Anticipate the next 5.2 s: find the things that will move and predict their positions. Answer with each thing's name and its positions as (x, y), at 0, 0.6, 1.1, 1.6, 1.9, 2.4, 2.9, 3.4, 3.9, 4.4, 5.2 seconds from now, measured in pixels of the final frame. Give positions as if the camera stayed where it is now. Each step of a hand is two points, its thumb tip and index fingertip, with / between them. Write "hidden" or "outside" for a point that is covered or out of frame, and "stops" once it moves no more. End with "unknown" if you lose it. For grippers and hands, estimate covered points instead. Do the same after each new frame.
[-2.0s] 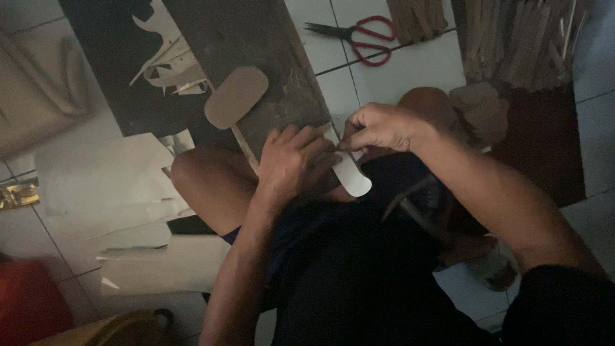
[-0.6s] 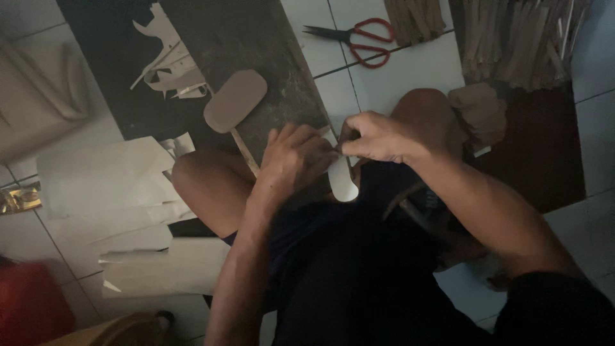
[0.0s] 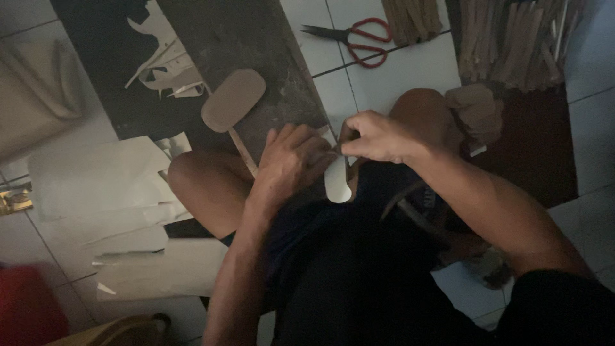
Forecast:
white curved piece with brown folded edge: (337, 178) (335, 177) (332, 179) (327, 174) (325, 173) (327, 177) (326, 175) (325, 172) (328, 168) stops
right hand: (346, 150)/(347, 147) (342, 148)/(346, 148) (336, 152)/(341, 151) (339, 147)/(341, 145) (338, 146)/(343, 146) (344, 149)/(344, 145) (340, 144)/(343, 146) (344, 149)/(344, 150) (348, 150)/(348, 147) (346, 151)/(347, 149) (329, 148)/(338, 149)

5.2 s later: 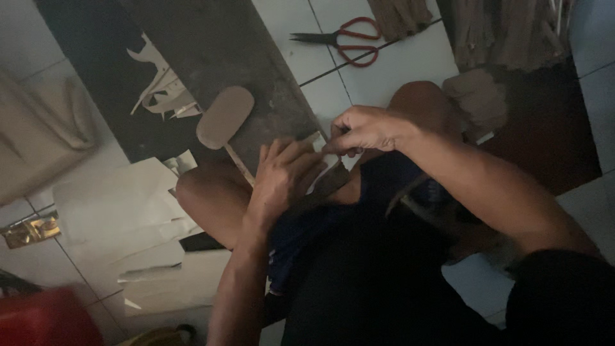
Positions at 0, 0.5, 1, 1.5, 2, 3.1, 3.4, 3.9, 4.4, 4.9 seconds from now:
white curved piece with brown folded edge: (323, 171) (326, 164) (321, 163) (327, 174) (327, 172) (324, 162) (324, 161) (326, 163) (324, 153) (325, 153)
metal hammer: (412, 205) (412, 205) (412, 200) (341, 156) (336, 154) (354, 125) (354, 127) (347, 135) (426, 176) (407, 209)
left hand: (321, 167)/(321, 155) (319, 170)/(322, 159) (314, 168)/(312, 152) (318, 169)/(316, 161) (316, 168)/(314, 160) (320, 166)/(315, 158) (319, 162)/(313, 163) (320, 161)/(310, 161) (321, 163)/(303, 143) (313, 163)/(312, 144)
right hand: (323, 152)/(333, 152) (328, 148)/(338, 143) (414, 206)/(426, 205) (345, 167)/(345, 138) (341, 162)/(341, 140) (353, 143)/(349, 117) (350, 146)/(345, 120) (346, 154)/(338, 130) (436, 207)/(433, 176) (352, 149)/(355, 137)

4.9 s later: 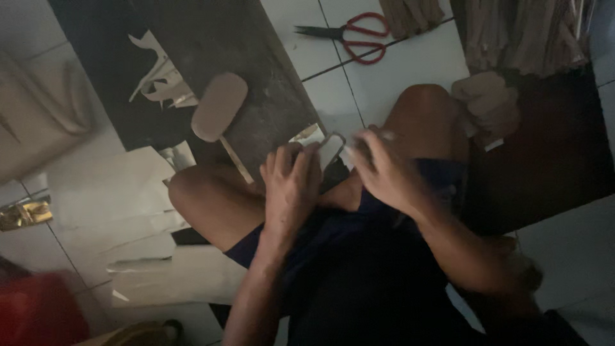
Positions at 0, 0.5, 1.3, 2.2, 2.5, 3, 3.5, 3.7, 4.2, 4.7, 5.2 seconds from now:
white curved piece with brown folded edge: (327, 155) (324, 161) (323, 160) (323, 166) (330, 163) (333, 167) (334, 169) (333, 172) stops
left hand: (314, 164)/(314, 145) (310, 169)/(317, 156) (304, 166)/(316, 147) (318, 170)/(310, 153) (312, 169)/(310, 154) stops
right hand: (353, 152)/(356, 140) (327, 131)/(332, 138) (328, 128)/(328, 144) (330, 160)/(333, 155) (326, 154)/(333, 155) (327, 159)/(340, 157) (330, 159)/(333, 158) (335, 161)/(340, 157) (330, 160)/(336, 157) (337, 161)/(339, 158) (336, 160)/(336, 153)

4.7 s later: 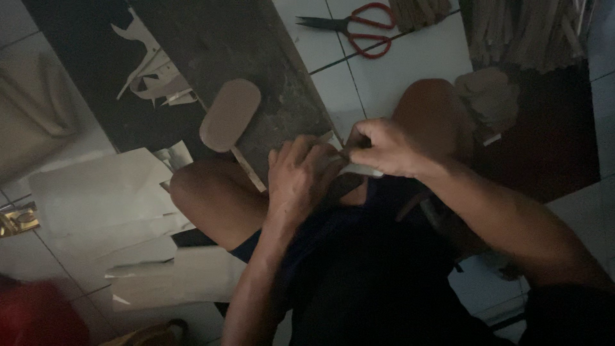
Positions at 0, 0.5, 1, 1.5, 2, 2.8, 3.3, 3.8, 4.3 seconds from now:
white curved piece with brown folded edge: (357, 169) (358, 170) (359, 169) (359, 172) (359, 173) (356, 175) (352, 173) (351, 174) (348, 178)
right hand: (353, 156)/(355, 153) (353, 156)/(352, 148) (352, 156)/(356, 153) (346, 152)/(347, 152) (348, 151)/(350, 151) (344, 152)/(350, 152) (344, 150)/(349, 149) (346, 153)/(352, 150) (340, 152)/(348, 152)

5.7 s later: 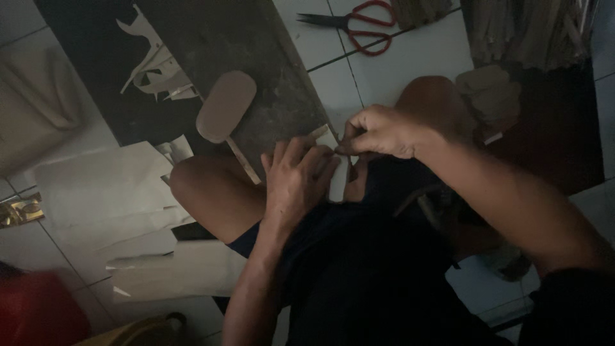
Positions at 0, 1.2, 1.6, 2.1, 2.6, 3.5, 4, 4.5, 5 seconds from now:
white curved piece with brown folded edge: (338, 178) (335, 175) (335, 171) (336, 169) (340, 163) (339, 156) (338, 158) (341, 161) (344, 166)
metal hammer: (425, 206) (425, 206) (425, 206) (425, 206) (425, 206) hidden hidden (449, 188) (368, 167)
left hand: (333, 163)/(327, 155) (332, 166)/(329, 156) (329, 168)/(329, 159) (330, 168)/(330, 158) (330, 174)/(332, 161) (330, 167)/(328, 145) (328, 170)/(331, 156) (339, 164)/(318, 148) (341, 163)/(313, 144)
right hand: (338, 149)/(346, 149) (336, 149)/(342, 150) (342, 149)/(346, 144) (341, 147)/(348, 143) (346, 146)/(348, 140) (350, 166)/(346, 143) (376, 176)/(383, 148) (439, 200)/(452, 188) (363, 174)/(362, 141)

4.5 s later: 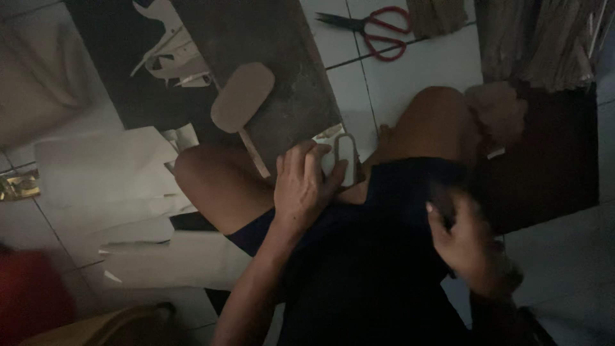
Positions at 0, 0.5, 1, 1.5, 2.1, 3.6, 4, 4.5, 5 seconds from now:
white curved piece with brown folded edge: (345, 160) (347, 164) (347, 161) (345, 157) (345, 157) (344, 156) (343, 155) (345, 156) (356, 169)
metal hammer: (440, 202) (371, 165) (373, 165) (367, 139) (369, 133) (372, 135) (388, 143) (391, 154) (446, 212)
left hand: (342, 163)/(325, 144) (344, 162)/(321, 139) (342, 165)/(322, 138) (341, 159)/(320, 140) (337, 165)/(334, 161) (336, 162)/(337, 151) (337, 165)/(339, 155) (341, 162)/(340, 148) (341, 181)/(343, 166)
right hand: (430, 212)/(443, 202) (365, 173)/(368, 142) (363, 174)/(365, 150) (367, 159)/(368, 147) (364, 153)/(366, 142) (368, 154)/(372, 146) (377, 157)/(381, 143) (381, 170)/(385, 153) (410, 229)/(423, 212)

